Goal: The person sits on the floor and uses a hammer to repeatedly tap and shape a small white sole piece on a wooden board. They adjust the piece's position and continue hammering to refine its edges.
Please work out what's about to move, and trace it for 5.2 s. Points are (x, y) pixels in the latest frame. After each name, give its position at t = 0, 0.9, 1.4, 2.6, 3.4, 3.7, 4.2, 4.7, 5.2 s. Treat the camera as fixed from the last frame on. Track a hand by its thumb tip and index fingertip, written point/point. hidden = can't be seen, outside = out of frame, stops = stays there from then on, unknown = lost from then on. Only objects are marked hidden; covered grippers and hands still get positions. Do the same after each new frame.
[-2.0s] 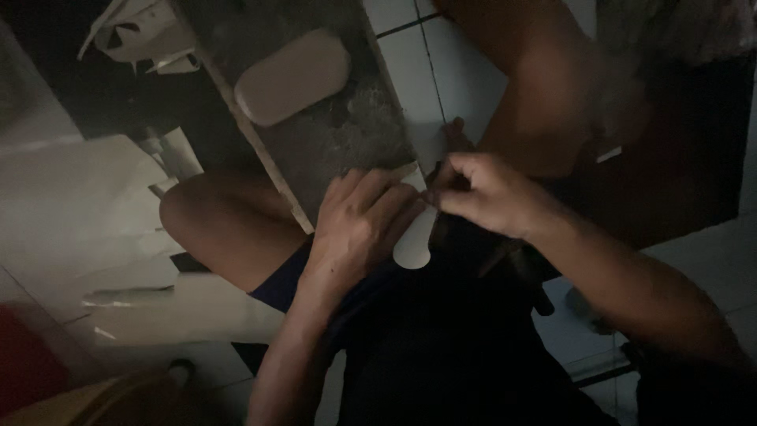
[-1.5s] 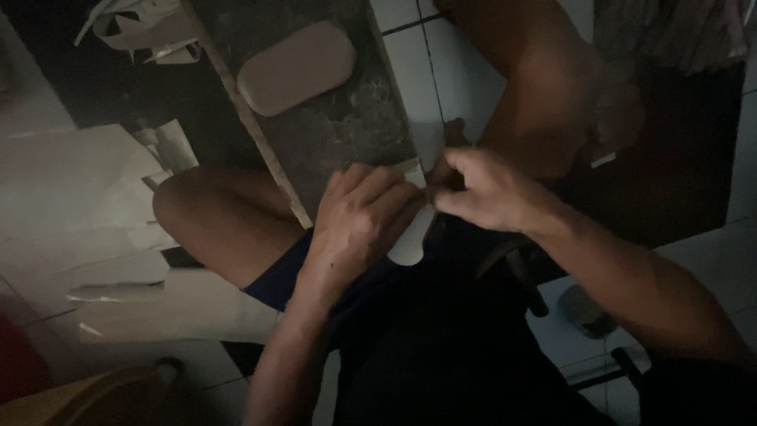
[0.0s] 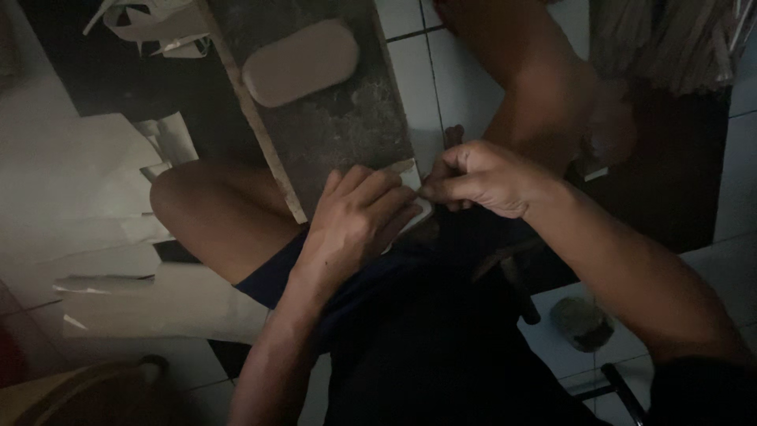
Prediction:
small white oval sole piece with tan edging: (405, 224) (408, 219) (413, 207) (425, 190) (430, 210) (424, 211) stops
left hand: (411, 210)/(410, 196) (401, 216)/(415, 205) (405, 214)/(415, 202) (402, 214)/(419, 192) (403, 208)/(397, 187) (403, 204)/(396, 187) (398, 200)/(392, 188) stops
right hand: (422, 189)/(426, 192) (436, 199)/(439, 194) (430, 174)/(428, 182) (428, 157)/(427, 168) (417, 198)/(427, 203) (414, 200)/(422, 195) (419, 201)/(425, 197) (421, 205)/(423, 199) (416, 199)/(417, 196)

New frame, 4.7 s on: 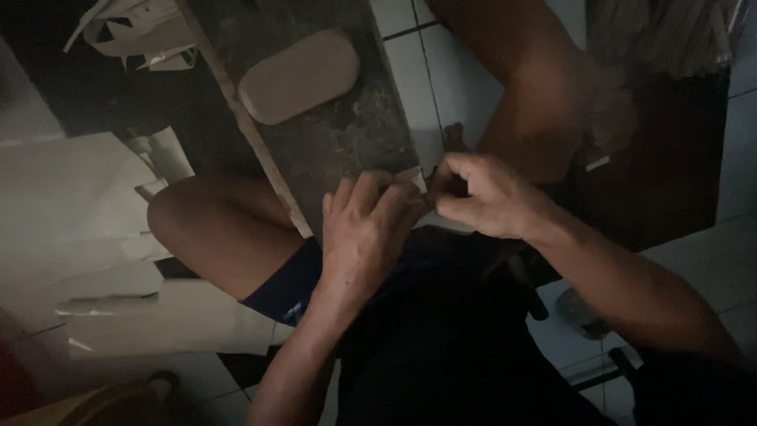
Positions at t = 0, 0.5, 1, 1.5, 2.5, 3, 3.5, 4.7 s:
small white oval sole piece with tan edging: (442, 217) (443, 217) (444, 217) (446, 220) (438, 224) (433, 225) (432, 227) (419, 228)
right hand: (437, 204)/(439, 198) (432, 199)/(433, 196) (427, 192)/(434, 195) (433, 192)/(433, 193) stops

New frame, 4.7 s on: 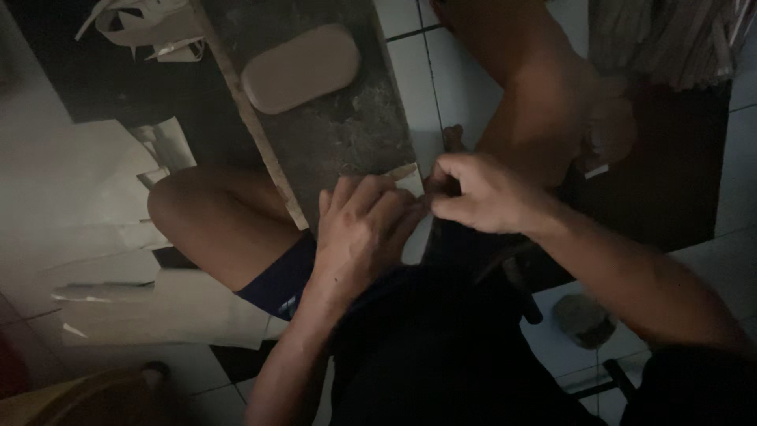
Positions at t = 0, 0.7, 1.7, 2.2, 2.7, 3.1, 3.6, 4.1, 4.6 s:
small white oval sole piece with tan edging: (416, 234) (407, 233) (409, 225) (409, 220) (411, 214) (410, 211) (416, 211) (418, 216) (426, 208)
dark metal cobbler's hammer: (507, 262) (507, 262) (507, 262) (507, 262) (507, 262) (507, 262) (507, 262) (507, 262) (535, 256)
left hand: (417, 214)/(404, 207) (408, 207)/(409, 192) (412, 208)/(408, 197) (410, 206)/(407, 200) (404, 215)/(412, 198) (404, 223)/(414, 209) (412, 212)/(407, 191) (410, 227)/(423, 204) (412, 220)/(421, 196)
right hand: (432, 205)/(436, 198) (422, 195)/(427, 196) (426, 191)/(430, 194) (423, 193)/(431, 197) (427, 192)/(437, 190) (436, 191)/(437, 189) (430, 183)/(428, 187) (432, 195)/(438, 189) (523, 280)/(535, 258)

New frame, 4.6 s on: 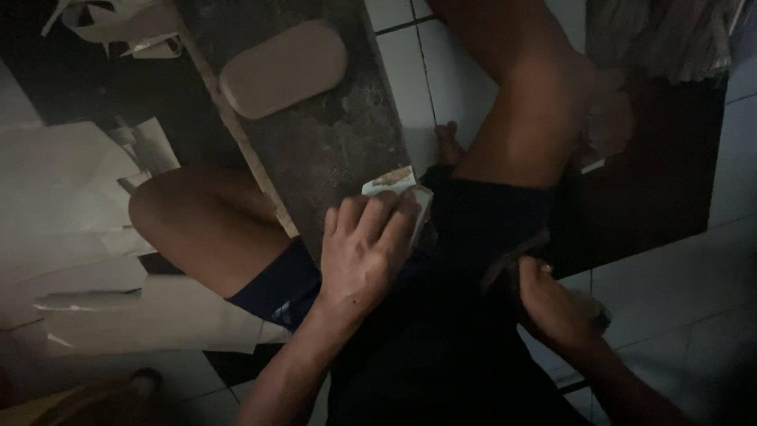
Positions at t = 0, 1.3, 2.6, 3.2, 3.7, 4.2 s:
dark metal cobbler's hammer: (516, 260) (471, 216) (472, 216) (506, 213) (458, 223) (445, 225)
left hand: (399, 225)/(408, 202) (394, 218)/(394, 209) (395, 217)/(391, 209) (396, 208)/(391, 187) (403, 225)/(396, 206) (400, 221)/(394, 210)
right hand: (504, 283)/(515, 261) (456, 226)/(459, 207) (451, 225)/(446, 199) (470, 219)/(478, 224) (440, 231)/(442, 191) (432, 233)/(432, 194)

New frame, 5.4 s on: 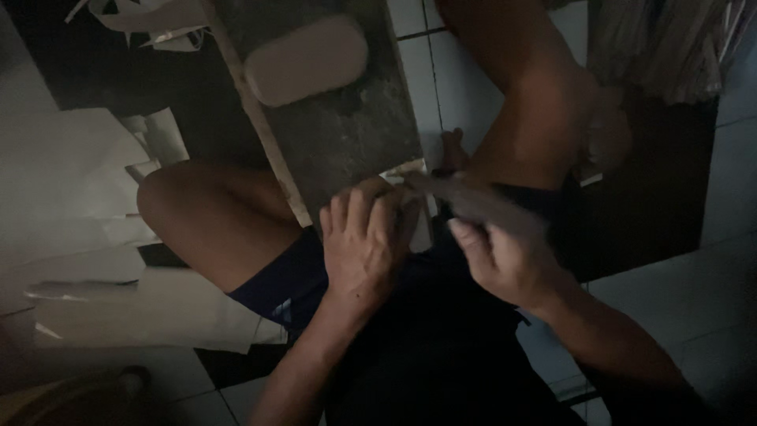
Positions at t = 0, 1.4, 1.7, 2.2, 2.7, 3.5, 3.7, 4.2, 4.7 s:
small white oval sole piece with tan edging: (415, 219) (391, 230) (378, 230) (381, 224) (424, 185) (550, 193) (650, 161) hidden hidden
dark metal cobbler's hammer: (483, 207) (539, 287) (585, 342) (578, 322) (571, 302) hidden hidden hidden hidden
tan oval sole piece with white backing: (305, 60) (305, 60) (305, 60) (305, 60) (305, 60) (305, 60) (305, 60) (338, 16) (344, 37)
left hand: (407, 210)/(395, 190) (385, 213)/(386, 194) (408, 249)/(378, 197) (386, 239)/(414, 210) (416, 167)/(418, 116) (526, 192)/(532, 168) (406, 167)/(420, 137) (369, 61)/outside (348, 74)/(352, 23)
right hand: (459, 228)/(453, 206) (508, 294)/(509, 307) (583, 372)/(575, 373) (575, 343)/(586, 332) (579, 347)/(566, 300) (542, 218)/(535, 200) (650, 173)/(642, 167) (576, 178)/(593, 155) (423, 244)/(426, 152)

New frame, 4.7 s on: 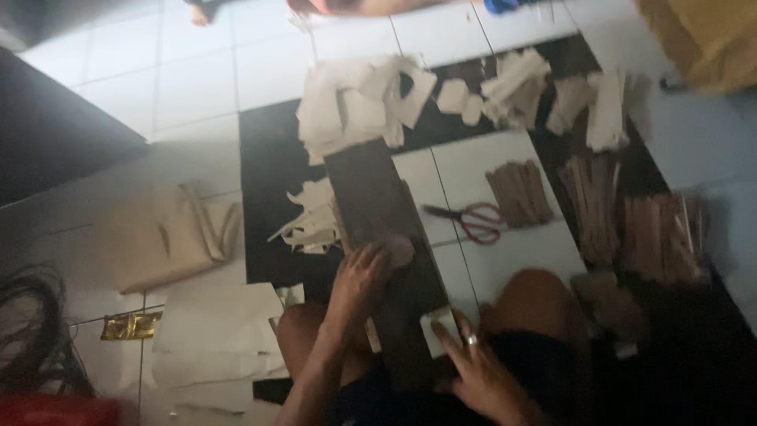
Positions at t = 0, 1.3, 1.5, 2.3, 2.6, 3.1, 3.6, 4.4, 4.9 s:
tan oval sole piece with white backing: (383, 256) (424, 313) (426, 315) (392, 296) (395, 297) (394, 296) (408, 290) (412, 286) (404, 306)
left hand: (383, 274)/(385, 251) (401, 334)/(421, 308) (405, 325)/(417, 304) (382, 306)/(379, 287) (381, 303)/(381, 285) (377, 305)/(386, 288) (389, 304)/(392, 287) (383, 299)/(396, 286) (392, 306)/(389, 280)
right hand: (435, 387)/(431, 317) (448, 324)/(449, 295) (457, 317)/(442, 303) (405, 298)/(395, 278) (408, 297)/(397, 280) (407, 291)/(399, 286) (404, 280)/(411, 275) (412, 274)/(410, 279) (406, 296)/(408, 292)

